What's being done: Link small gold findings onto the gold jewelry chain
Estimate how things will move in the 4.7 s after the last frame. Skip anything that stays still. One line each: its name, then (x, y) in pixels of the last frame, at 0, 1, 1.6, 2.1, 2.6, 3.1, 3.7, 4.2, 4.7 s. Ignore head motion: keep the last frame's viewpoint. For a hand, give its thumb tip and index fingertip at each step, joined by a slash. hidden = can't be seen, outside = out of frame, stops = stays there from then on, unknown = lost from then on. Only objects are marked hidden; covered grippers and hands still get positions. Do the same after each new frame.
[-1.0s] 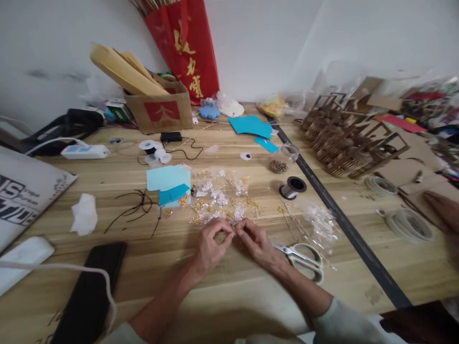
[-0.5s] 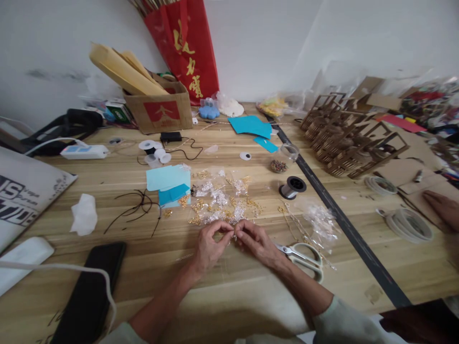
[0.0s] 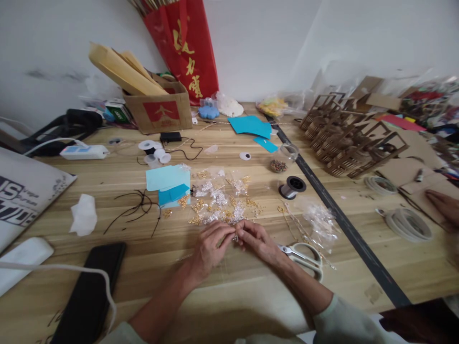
left hand: (234, 233)/(238, 234) (228, 230)/(231, 235) (233, 232)/(233, 237) (232, 233)/(234, 239) (233, 233)/(232, 234) (235, 237)/(236, 238) (232, 232)/(230, 237) (227, 230)/(225, 236) (229, 228)/(226, 233)

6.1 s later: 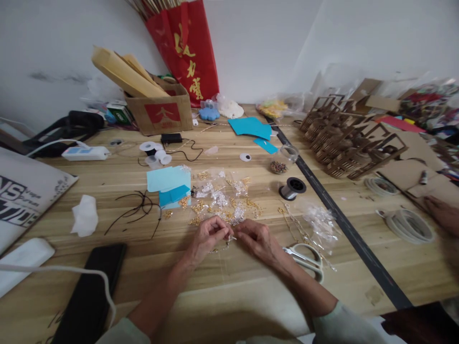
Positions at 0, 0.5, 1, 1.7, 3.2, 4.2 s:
left hand: (232, 229)/(227, 234) (232, 229)/(226, 234) (232, 229)/(227, 234) (228, 228)/(226, 232) (235, 233)/(233, 236) (237, 241)/(234, 244)

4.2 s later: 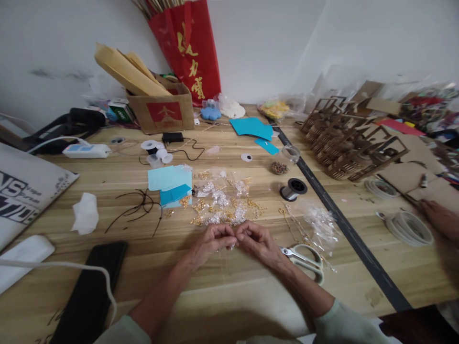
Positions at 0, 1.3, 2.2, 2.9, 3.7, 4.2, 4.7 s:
gold jewelry chain: (232, 246) (236, 237) (233, 241) (234, 245) (235, 247) stops
right hand: (239, 236)/(239, 241) (243, 234)/(242, 239) (241, 236)/(234, 232) (239, 237)/(232, 240) (237, 240)/(231, 242) (236, 245)/(238, 248) (237, 243)/(238, 248)

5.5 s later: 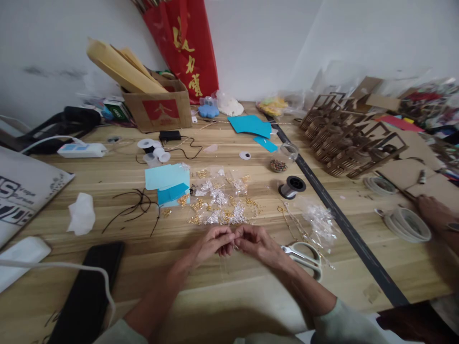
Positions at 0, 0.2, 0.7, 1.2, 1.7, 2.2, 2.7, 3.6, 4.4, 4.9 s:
gold jewelry chain: (235, 246) (235, 247) (234, 247) (225, 246) (225, 245) (232, 239) (236, 240) (235, 239) (230, 237) (229, 237)
left hand: (238, 236)/(232, 248) (238, 239)/(233, 247) (238, 242)/(232, 247) (234, 235)/(231, 241) (236, 239)/(231, 239) (234, 233)/(233, 238) (234, 235)/(235, 241) (233, 236)/(234, 242) (228, 231)/(227, 236) (231, 229)/(230, 234)
right hand: (234, 241)/(234, 247) (235, 239)/(236, 245) (237, 239)/(237, 244) (236, 243)/(229, 242) (237, 244)/(228, 240) (241, 230)/(234, 231) (236, 234)/(237, 238) (236, 237)/(237, 241) (241, 240)/(242, 244) (238, 238)/(241, 242)

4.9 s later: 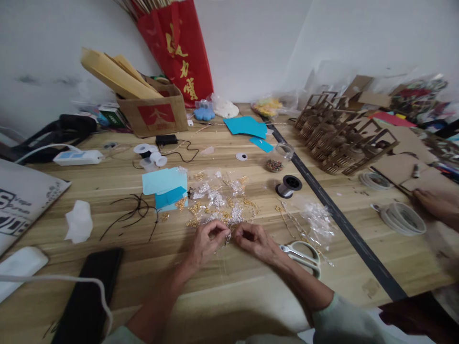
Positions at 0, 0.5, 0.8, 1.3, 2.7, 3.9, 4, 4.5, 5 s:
left hand: (229, 231)/(228, 235) (229, 229)/(227, 233) (229, 229)/(226, 234) (236, 238)/(232, 242) (233, 247)/(226, 261) (232, 233)/(230, 232) (230, 230)/(227, 228) (231, 232)/(228, 211) (226, 230)/(224, 217)
right hand: (236, 239)/(239, 243) (235, 239)/(237, 244) (234, 242)/(238, 248) (238, 238)/(231, 234) (253, 269)/(260, 272) (256, 253)/(261, 258) (257, 250)/(261, 256) (257, 247)/(257, 253) (258, 244)/(259, 248)

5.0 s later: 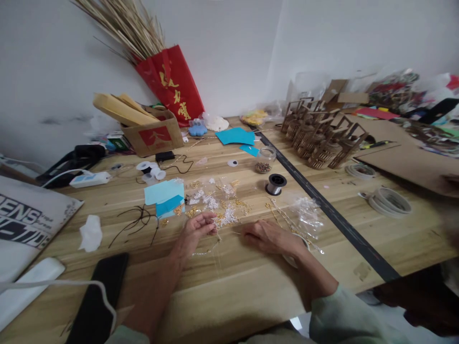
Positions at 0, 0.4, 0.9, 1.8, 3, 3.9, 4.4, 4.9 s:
left hand: (216, 226)/(216, 216) (219, 228)/(216, 225) (221, 229)/(218, 225) (220, 233)/(219, 229) (221, 235)/(220, 230) (218, 233)/(217, 228) (214, 229)/(213, 224) (219, 232)/(218, 229)
right hand: (247, 237)/(250, 242) (247, 236)/(251, 241) (249, 233)/(253, 241) (255, 228)/(256, 229) (244, 225)/(242, 223) (245, 219)/(246, 221) (238, 233)/(237, 237) (246, 232)/(236, 232)

